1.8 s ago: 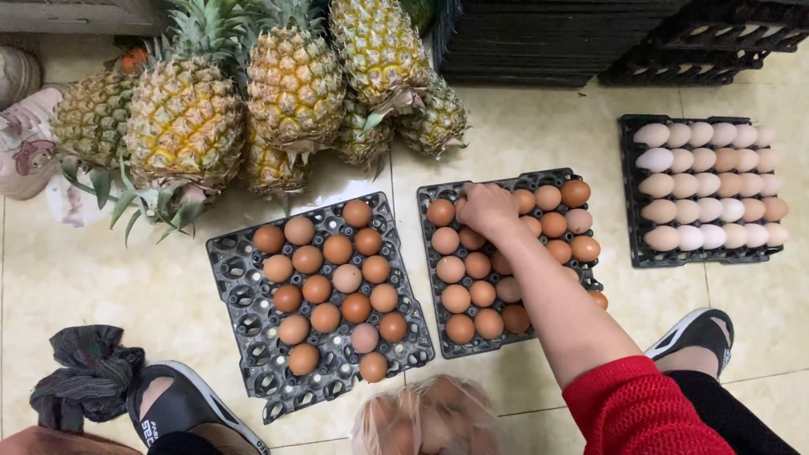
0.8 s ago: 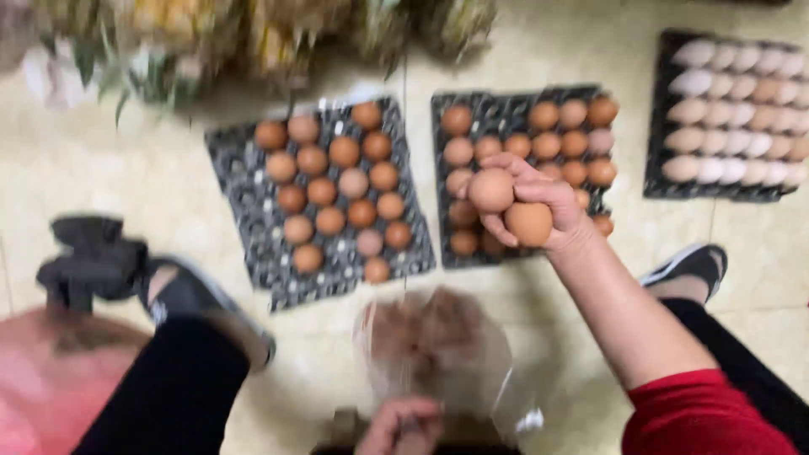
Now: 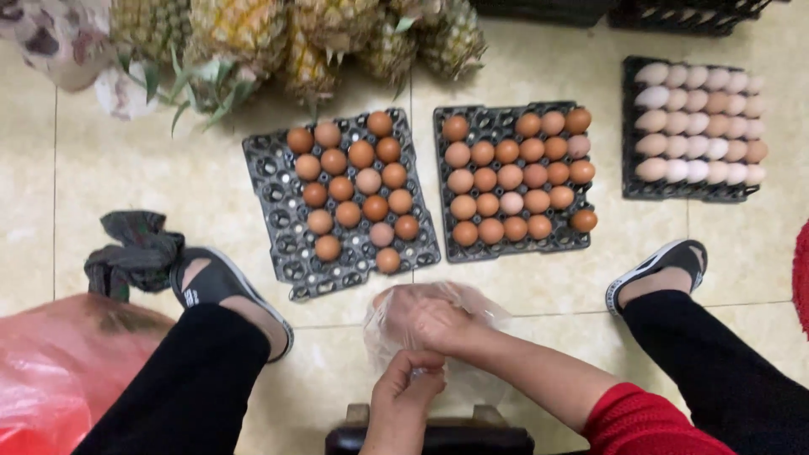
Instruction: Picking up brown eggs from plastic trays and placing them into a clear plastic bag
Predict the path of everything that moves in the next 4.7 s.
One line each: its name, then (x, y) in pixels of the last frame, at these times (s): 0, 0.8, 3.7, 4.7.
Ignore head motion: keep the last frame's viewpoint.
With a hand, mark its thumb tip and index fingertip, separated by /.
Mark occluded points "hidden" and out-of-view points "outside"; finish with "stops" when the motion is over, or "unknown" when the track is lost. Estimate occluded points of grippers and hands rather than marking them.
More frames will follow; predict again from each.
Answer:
brown egg: (455, 128) (455, 128) (498, 204) hidden
light brown egg: (458, 154) (458, 154) (472, 176) hidden
left hand: (434, 380)/(441, 369) (436, 371)/(439, 365) (440, 386)/(440, 374) (418, 351)/(433, 345)
right hand: (393, 324)/(396, 321) (418, 323)/(386, 309) (491, 167)/(467, 168) (398, 315)/(397, 320)

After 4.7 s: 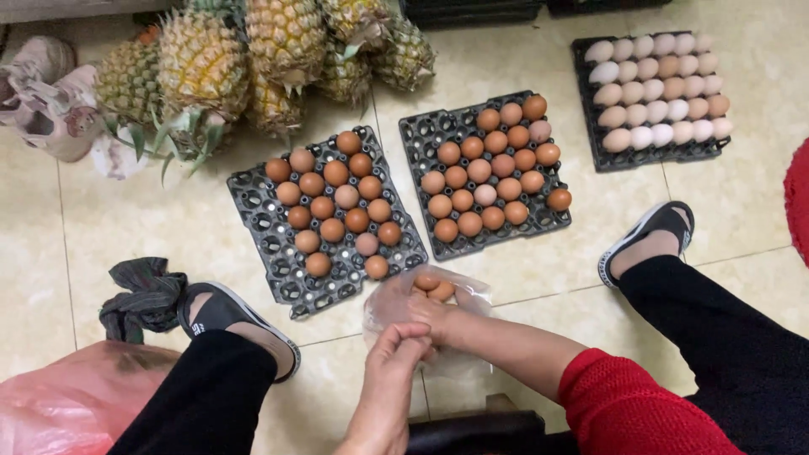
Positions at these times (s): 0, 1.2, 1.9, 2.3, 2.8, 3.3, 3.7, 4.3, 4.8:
clear plastic bag of eggs: (427, 316) (430, 312) (436, 302) (436, 303) (436, 301) (435, 304) (432, 308) (427, 318) (427, 318)
brown egg: (516, 212) hidden (520, 195) (523, 210) (494, 231) (517, 228) (511, 234) (503, 242) (496, 249)
brown egg: (493, 217) (493, 217) (493, 217) (493, 217) (491, 206) (504, 203) hidden hidden hidden
left hand: (416, 341)/(430, 334) (421, 343)/(429, 334) (424, 343)/(432, 334) (421, 343)/(428, 334) (428, 346)/(436, 337) (428, 348)/(436, 338) (435, 346)/(442, 339) (449, 347)/(456, 341) (447, 347)/(455, 342)
right hand: (403, 317)/(403, 323) (493, 222)/(492, 217) (531, 204)/(524, 187) (543, 191)/(525, 201) (487, 216)/(496, 200) (514, 216)/(505, 189) (475, 225)/(488, 208) (469, 236)/(488, 214) (481, 224)/(489, 215)

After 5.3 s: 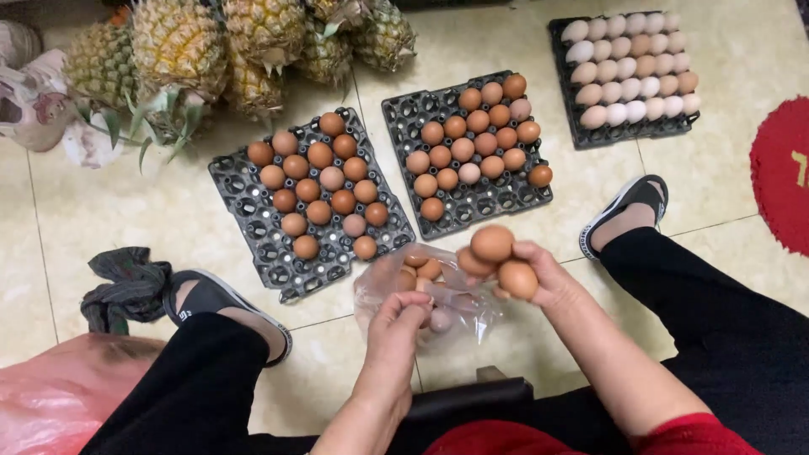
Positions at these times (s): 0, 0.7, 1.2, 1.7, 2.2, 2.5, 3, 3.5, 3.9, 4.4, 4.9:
right hand: (514, 245)/(475, 245) (424, 338)/(421, 315) (431, 324)/(417, 296) (429, 322)/(413, 294) (426, 326)/(412, 275) (424, 311)/(419, 292) (420, 299)/(414, 277) (433, 291)/(433, 261) (438, 292)/(434, 268) (445, 294)/(436, 260) (446, 294)/(440, 261)

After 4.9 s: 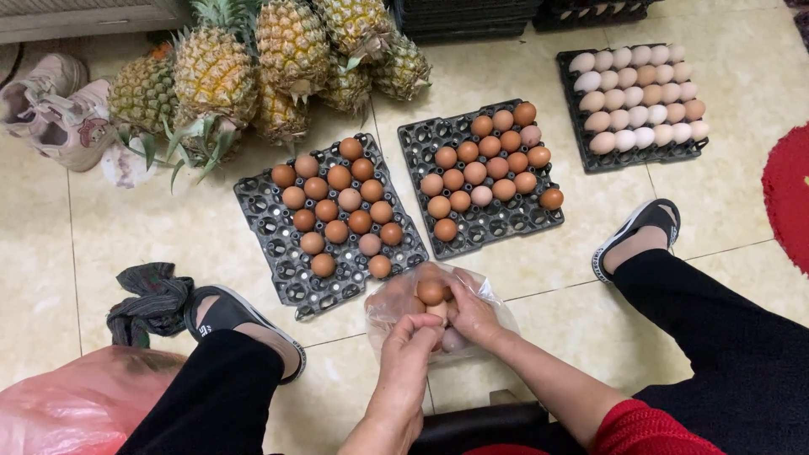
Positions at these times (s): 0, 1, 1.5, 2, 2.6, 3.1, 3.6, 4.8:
right hand: (451, 310)/(445, 277) (445, 312)/(444, 277) (451, 318)/(441, 282) (468, 264)/(463, 247) (472, 263)/(471, 251) (469, 267)/(467, 255) (470, 262)/(466, 252) (474, 221)/(457, 215)

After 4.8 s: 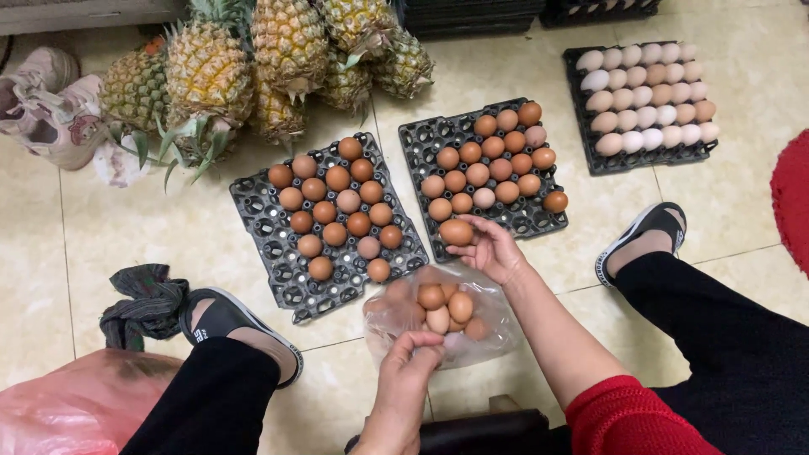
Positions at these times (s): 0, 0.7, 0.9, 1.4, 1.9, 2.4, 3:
left hand: (434, 350)/(443, 345) (422, 346)/(433, 335) (419, 349)/(432, 342) (426, 359)/(437, 350) (432, 357)/(438, 352) (445, 378)/(447, 371) (446, 382)/(447, 375)
right hand: (478, 222)/(460, 215) (415, 338)/(413, 333) (412, 340)/(411, 336) (417, 355)/(420, 349) (473, 219)/(476, 206) (472, 182)/(485, 169) (473, 182)/(490, 176)

